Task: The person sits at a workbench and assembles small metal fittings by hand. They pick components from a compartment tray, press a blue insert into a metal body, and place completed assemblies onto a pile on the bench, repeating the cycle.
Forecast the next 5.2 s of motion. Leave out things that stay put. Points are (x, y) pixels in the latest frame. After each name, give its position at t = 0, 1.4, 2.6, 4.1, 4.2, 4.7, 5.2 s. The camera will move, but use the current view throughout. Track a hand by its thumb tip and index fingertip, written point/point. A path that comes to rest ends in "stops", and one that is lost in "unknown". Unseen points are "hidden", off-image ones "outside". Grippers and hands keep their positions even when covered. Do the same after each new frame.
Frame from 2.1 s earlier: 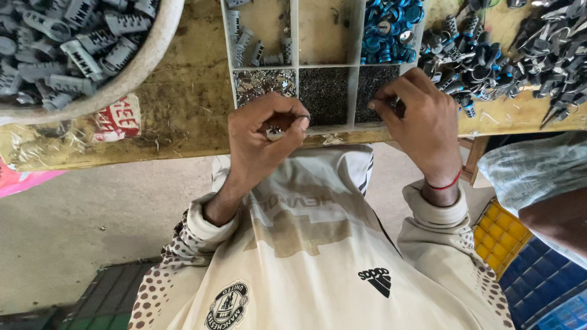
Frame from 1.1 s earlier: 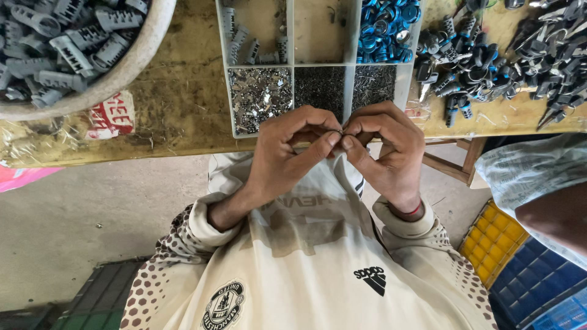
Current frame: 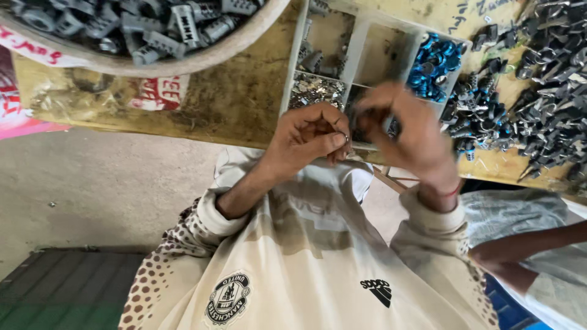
grey lock cylinder: hidden (363, 153) (367, 182) hidden (478, 73) (467, 76) hidden
blue lock cap: hidden hidden (372, 186) hidden (483, 78) (473, 79) (464, 87)
black-headed keys on a ring: hidden hidden hidden (470, 97) (467, 98) (452, 96) (456, 106)
tiny silver shutter plate: (348, 138) (371, 153) hidden hidden hidden hidden hidden
left hand: (338, 139)/(341, 136) (356, 158)/(366, 147) (361, 188)/(389, 172) unknown
right hand: (362, 115)/(366, 101) (436, 90)/(438, 97) (382, 185)/(380, 164) (491, 94)/(490, 85) (490, 88)/(489, 83) (472, 88)/(486, 90) (466, 97)/(516, 72)

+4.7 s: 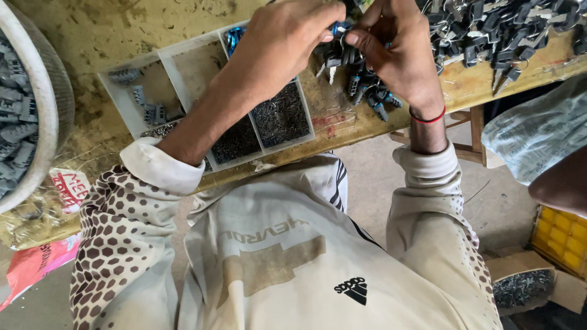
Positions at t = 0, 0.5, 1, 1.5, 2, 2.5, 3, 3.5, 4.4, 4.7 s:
grey lock cylinder: (331, 29) hidden hidden hidden hidden (384, 47) hidden hidden hidden hidden
blue lock cap: (339, 28) (338, 41) (336, 53) (341, 49) (348, 54) hidden hidden hidden hidden hidden
black-headed keys on a ring: (338, 55) (340, 65) (335, 71) (354, 51) (360, 58) (396, 56) hidden hidden hidden hidden
left hand: (327, 31)/(336, 20) (324, 45)/(334, 28) (327, 55)/(329, 51) (337, 56)/(338, 44) (340, 51)/(347, 37) (375, 49)/(368, 16) (197, 144)/(203, 132) (185, 169)/(186, 158) (196, 170)/(185, 172) (201, 174)/(196, 166)
right hand: (352, 35)/(366, 28) (354, 47)/outside (355, 59)/(350, 15) (366, 57)/(368, 8) (365, 57)/(374, 6) (392, 51)/(407, 9) (333, 76)/(328, 50) (427, 25)/(423, 26) (244, 143)/(239, 137) (254, 136)/(250, 132)

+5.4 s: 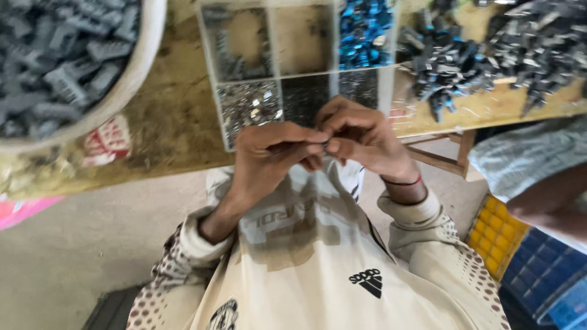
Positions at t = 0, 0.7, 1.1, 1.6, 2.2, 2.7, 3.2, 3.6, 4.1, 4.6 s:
tiny silver shutter plate: (325, 144) hidden hidden hidden (273, 150) hidden hidden hidden hidden (319, 144)
left hand: (313, 145)/(319, 133) (284, 144)/(286, 135) (295, 169)/(297, 156) (285, 173)/(287, 163) (255, 160)/(258, 154) (259, 178)/(259, 170) (260, 171)/(268, 168) (273, 164)/(274, 158) (312, 156)/(310, 147) (310, 143)/(314, 136)
right hand: (329, 147)/(325, 140) (351, 128)/(354, 116) (344, 123)/(353, 116) (344, 125)/(349, 117) (301, 143)/(304, 127) (301, 142)/(293, 130) (298, 152)/(289, 139) (308, 150)/(297, 133) (288, 64)/(287, 52) (276, 78)/(271, 54)

